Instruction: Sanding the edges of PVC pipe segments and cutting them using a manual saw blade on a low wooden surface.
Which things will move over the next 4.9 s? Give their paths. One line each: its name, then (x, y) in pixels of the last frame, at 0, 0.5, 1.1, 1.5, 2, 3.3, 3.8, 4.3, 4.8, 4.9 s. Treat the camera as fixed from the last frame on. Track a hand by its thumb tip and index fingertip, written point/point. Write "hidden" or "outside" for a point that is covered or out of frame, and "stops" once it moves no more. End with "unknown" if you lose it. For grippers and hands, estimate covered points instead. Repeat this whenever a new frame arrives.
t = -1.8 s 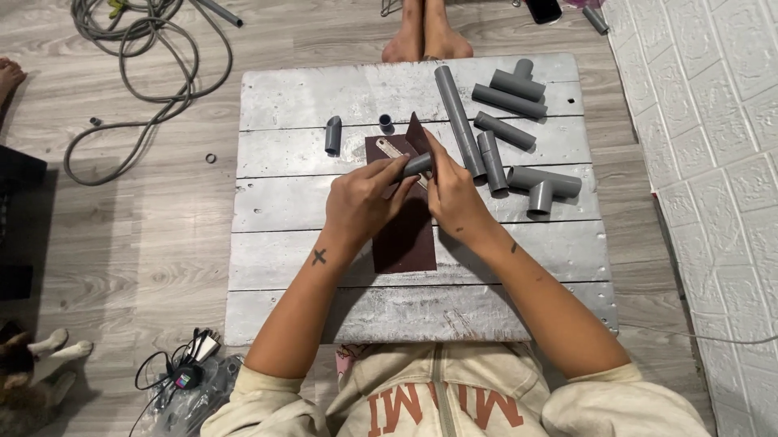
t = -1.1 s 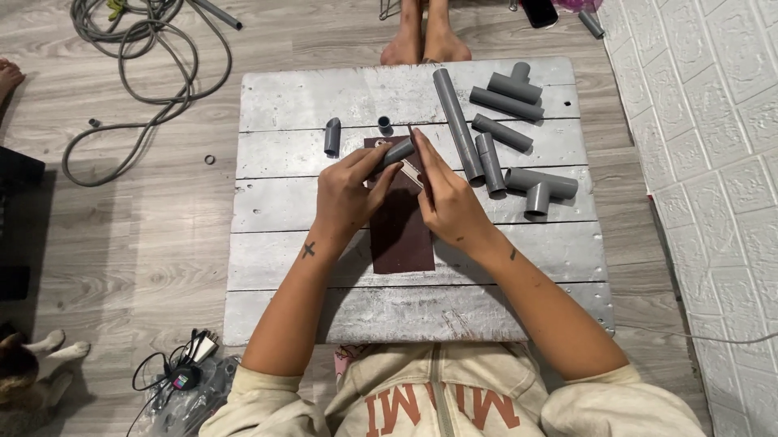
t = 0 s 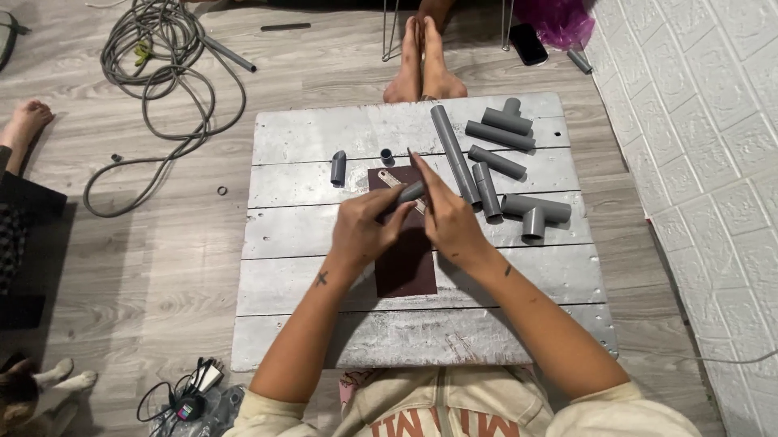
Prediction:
short grey PVC pipe segment: (407, 194) (395, 181) (400, 184) (395, 227) (399, 288) (397, 194) (400, 186) (393, 184) (393, 185) (402, 193)
small dark red sandpaper piece: (418, 174) (416, 174) (416, 173) (446, 164) (438, 168) (423, 190) (417, 183) (412, 189) (412, 189) (411, 180)
left hand: (410, 204)/(407, 189) (400, 188)/(394, 174) (404, 190)/(398, 176) (403, 240)/(408, 220) (398, 306)/(415, 274) (406, 199)/(403, 185) (400, 195)/(400, 174) (396, 193)/(394, 172) (399, 193)/(398, 174) (409, 202)/(409, 185)
right hand: (429, 194)/(415, 156) (428, 201)/(413, 159) (429, 201)/(414, 159) (447, 175)/(442, 129) (444, 186)/(435, 141) (429, 201)/(406, 168) (428, 203)/(409, 162) (427, 203)/(404, 165) stops

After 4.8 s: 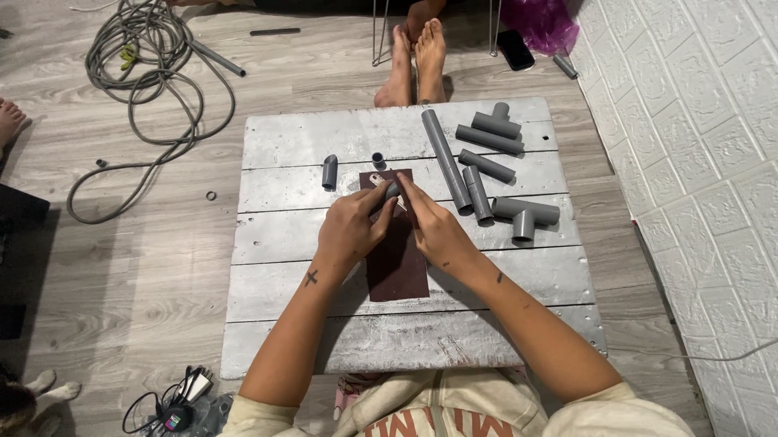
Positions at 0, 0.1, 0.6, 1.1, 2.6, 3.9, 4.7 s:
short grey PVC pipe segment: (387, 194) (395, 202) (396, 201) (392, 200) (393, 200) (352, 187) (396, 196)
small dark red sandpaper piece: (405, 198) (404, 189) (403, 186) (401, 189) (401, 188) (423, 172) (418, 173)
left hand: (392, 202)/(391, 183) (402, 211)/(401, 194) (401, 210)/(400, 190) (398, 210)/(395, 191) (396, 208)/(396, 190) (366, 190)/(360, 173) (397, 205)/(396, 183)
right hand: (416, 211)/(398, 173) (416, 206)/(399, 172) (414, 204)/(399, 165) (416, 212)/(398, 170) (417, 208)/(399, 167) (429, 191)/(419, 147) (425, 195)/(421, 146)

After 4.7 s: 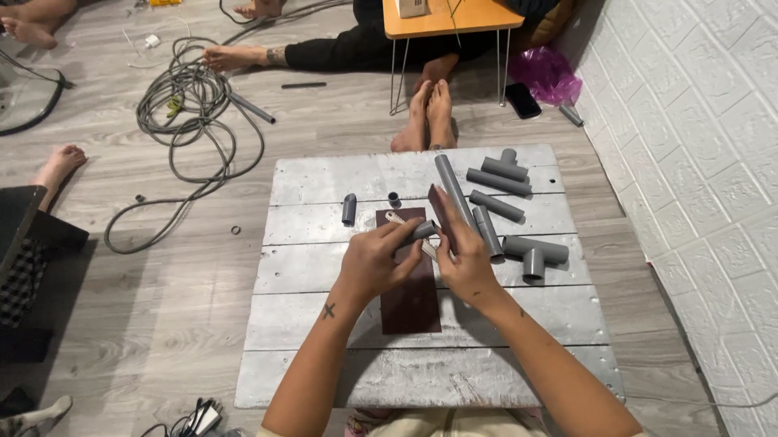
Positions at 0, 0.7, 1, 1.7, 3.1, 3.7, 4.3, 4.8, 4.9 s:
small dark red sandpaper piece: (439, 214) (420, 219) (421, 213) (450, 215) (432, 211) (445, 219) (430, 217) stops
right hand: (445, 234)/(442, 190) (438, 249)/(421, 202) (439, 247)/(422, 199) (450, 237)/(436, 192) (441, 235)/(442, 209) (449, 220)/(443, 203) (446, 234)/(425, 212) (447, 240)/(430, 197) (447, 241)/(429, 200)

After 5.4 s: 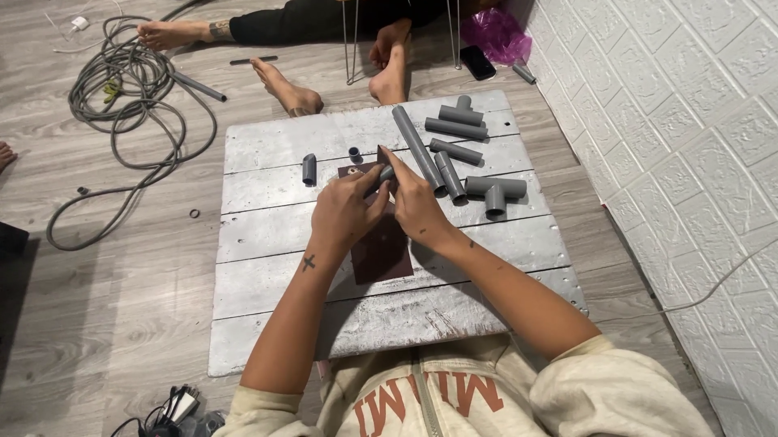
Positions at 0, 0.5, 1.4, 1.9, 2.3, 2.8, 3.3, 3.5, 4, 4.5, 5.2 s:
left hand: (386, 186)/(381, 169) (382, 180)/(377, 165) (391, 187)/(388, 170) (377, 173)/(377, 163) (374, 173)/(370, 162) (373, 175)/(368, 163) (382, 185)/(380, 173) (380, 184)/(376, 169) (380, 181)/(376, 168) (378, 178)/(375, 166) (384, 184)/(380, 172)
right hand: (406, 182)/(380, 145) (404, 183)/(382, 148) (410, 177)/(392, 132) (404, 184)/(382, 142) (401, 187)/(376, 146) (403, 189)/(376, 148) stops

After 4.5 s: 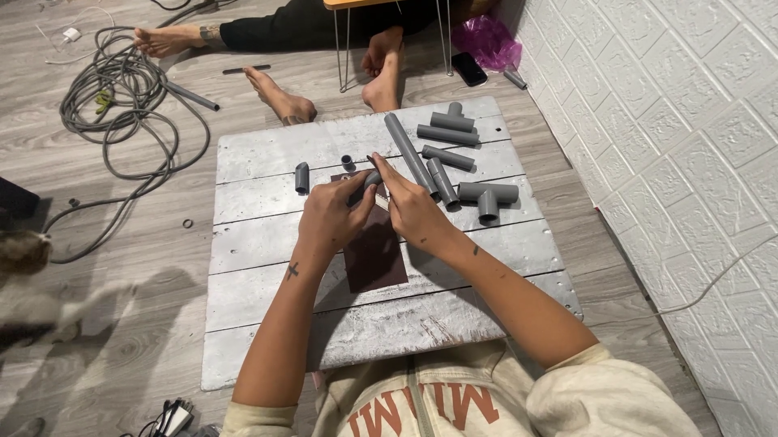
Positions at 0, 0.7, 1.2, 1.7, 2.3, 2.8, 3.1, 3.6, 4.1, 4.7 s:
short grey PVC pipe segment: (370, 181) (372, 186) (374, 183) (348, 174) (362, 173) (359, 174) (359, 175) (357, 174) (361, 177) (376, 186)
left hand: (370, 185)/(367, 173) (376, 191)/(372, 179) (378, 190)/(374, 176) (354, 172)/(349, 160) (363, 180)/(359, 165) (360, 179)/(354, 165) (362, 180)/(356, 165) (362, 182)/(358, 167) (383, 194)/(378, 181) (379, 195)/(375, 180)

